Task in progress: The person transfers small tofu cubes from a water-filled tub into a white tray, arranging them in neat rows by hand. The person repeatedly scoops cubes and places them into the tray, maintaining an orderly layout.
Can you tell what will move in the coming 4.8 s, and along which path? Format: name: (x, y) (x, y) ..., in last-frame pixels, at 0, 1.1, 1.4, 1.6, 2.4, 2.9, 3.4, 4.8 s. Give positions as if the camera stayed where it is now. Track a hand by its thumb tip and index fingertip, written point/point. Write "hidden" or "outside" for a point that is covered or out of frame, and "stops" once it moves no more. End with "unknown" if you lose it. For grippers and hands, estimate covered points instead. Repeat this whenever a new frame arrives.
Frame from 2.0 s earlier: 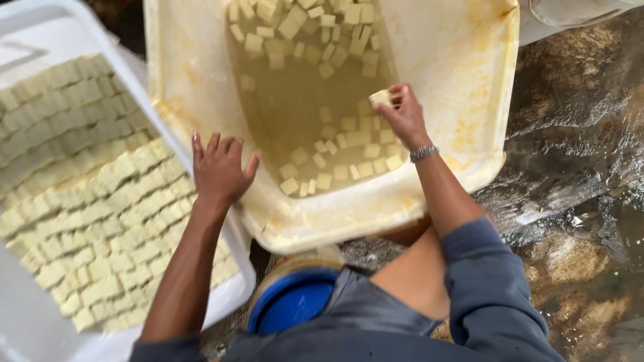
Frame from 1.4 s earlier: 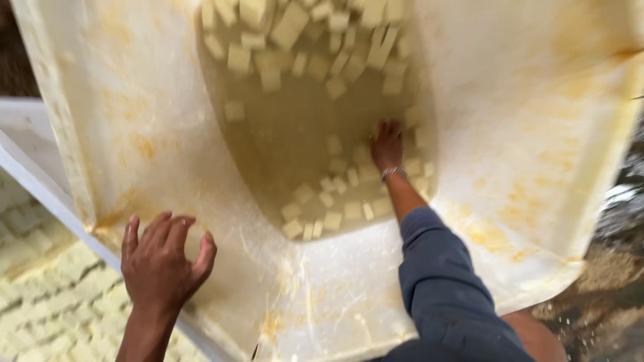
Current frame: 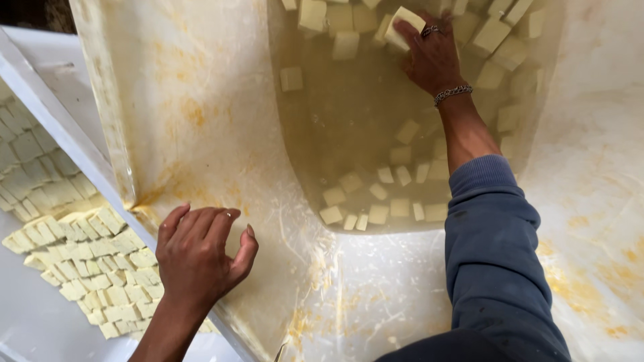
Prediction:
bunch of pale tofu cubes: (404, 27) (113, 222) (136, 223) (181, 211) hidden hidden hidden hidden
left hand: (243, 230)/(236, 220) (261, 253)/(259, 257) (274, 315)/(266, 304) (175, 340)/(181, 333) (159, 225)/(185, 215) (180, 163)/(118, 140) (183, 183)/(142, 173) (191, 180)/(148, 173)
right hand: (405, 59)/(399, 30) (157, 257)/(97, 194) (146, 228)/(134, 218) (184, 210)/(175, 203) (188, 234)/(171, 196) (540, 184)/(529, 173) (504, 159)/(516, 155) (487, 90)/(522, 78)

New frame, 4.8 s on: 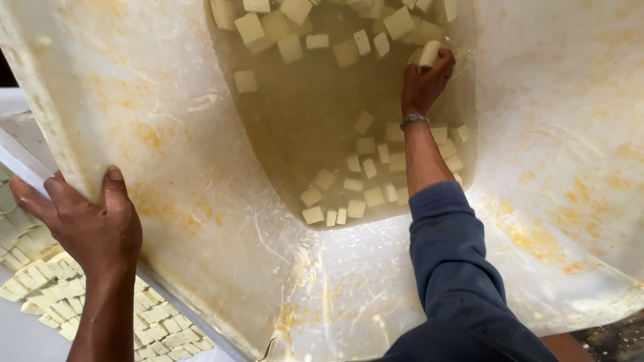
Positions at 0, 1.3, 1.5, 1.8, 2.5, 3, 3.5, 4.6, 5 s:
bunch of pale tofu cubes: (430, 54) (348, 29) (343, 22) (353, 21) (45, 153) (41, 273) hidden hidden hidden
left hand: (113, 181)/(70, 179) (95, 178)/(57, 177) (95, 171)/(54, 177) (88, 180)/(48, 178) (128, 202)/(93, 181) (84, 346)/(82, 332) (9, 288)/(87, 265) (104, 192)/(13, 210) (122, 191)/(28, 209)
right hand: (413, 62)/(441, 46) (331, 50)/(351, 15) (342, 48)/(348, 13) (337, 44)/(370, 6) (13, 262)/outside (50, 286)/(18, 228) (122, 267)/(106, 249) (484, 131)/(479, 126) (463, 122)/(476, 117)

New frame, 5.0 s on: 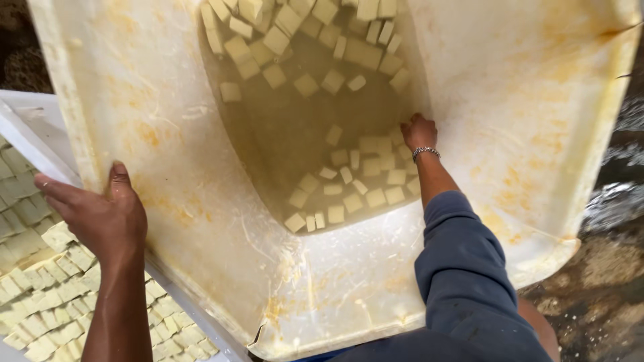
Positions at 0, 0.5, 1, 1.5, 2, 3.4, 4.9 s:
bunch of pale tofu cubes: hidden (391, 76) (380, 60) (380, 62) (356, 49) (328, 52) outside
left hand: (119, 168)/(34, 182) (125, 160)/(50, 155) (126, 150)/(88, 154) (130, 152)/(73, 151) (122, 150)/(63, 145) (112, 147)/(3, 154) outside
right hand: (401, 121)/(411, 118) (386, 83)/(393, 73) (378, 72)/(384, 57) (376, 66)/(387, 49) (356, 64)/(359, 42) (319, 74)/(335, 39) outside

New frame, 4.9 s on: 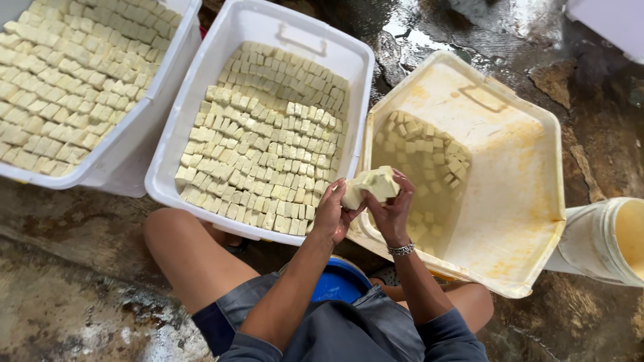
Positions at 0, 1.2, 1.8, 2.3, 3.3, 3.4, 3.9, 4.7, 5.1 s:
bunch of pale tofu cubes: (370, 187) (312, 151) (260, 112) (257, 118) hidden hidden hidden hidden hidden
left hand: (341, 184)/(345, 179) (290, 156)/(293, 162) (237, 134)/(237, 130) (248, 137)/(247, 134) (364, 162)/(356, 134) (361, 162)/(357, 135) (356, 161)/(358, 134) (352, 166)/(354, 140) (359, 166)/(362, 140)
right hand: (362, 194)/(394, 176) (306, 155)/(325, 142) (269, 120)/(255, 110) (266, 132)/(253, 116) (443, 228)/(448, 226) (436, 229)/(442, 229) (412, 236)/(421, 242) (395, 223)/(404, 224) (412, 243)/(425, 244)

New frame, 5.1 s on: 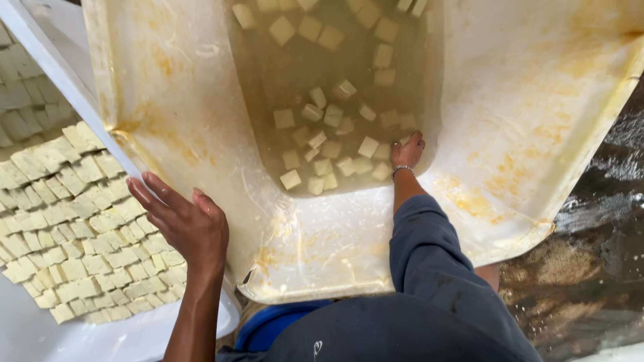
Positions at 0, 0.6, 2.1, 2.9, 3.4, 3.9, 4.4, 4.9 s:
bunch of pale tofu cubes: (406, 141) (374, 134) (347, 79) (282, 100) (255, 110) (260, 97) (227, 93) outside
left hand: (200, 199)/(146, 182) (200, 200)/(148, 181) (196, 195)/(142, 176) (184, 199)/(127, 181) (185, 200)/(127, 183) (184, 203)/(127, 186) (183, 210)/(127, 191) outside
right hand: (397, 148)/(416, 137) (370, 139)/(381, 126) (340, 90)/(356, 68) (280, 119)/(286, 92) (273, 123)/(252, 108) (263, 114)/(259, 82) (229, 104)/(237, 62) outside

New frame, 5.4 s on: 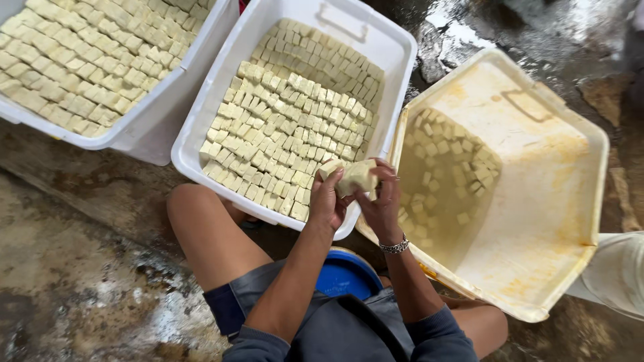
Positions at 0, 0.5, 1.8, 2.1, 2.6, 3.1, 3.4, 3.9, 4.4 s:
bunch of pale tofu cubes: (351, 177) (313, 159) (171, 92) (181, 100) (202, 102) (216, 94) (244, 66) hidden hidden
left hand: (339, 170)/(336, 164) (296, 151)/(301, 149) (169, 89)/(165, 87) (179, 93)/(179, 92) (180, 87)/(197, 92) (185, 80)/(206, 90) (157, 71)/(175, 85) (159, 76)/(181, 83) (190, 104)/(201, 106)
right hand: (352, 189)/(373, 172) (303, 175)/(329, 150) (243, 91)/(234, 78) (245, 87)/(235, 75) (204, 119)/(212, 98) (214, 105)/(224, 91) (236, 72)/(242, 65) (228, 84)/(234, 85) (219, 64)/(224, 53)

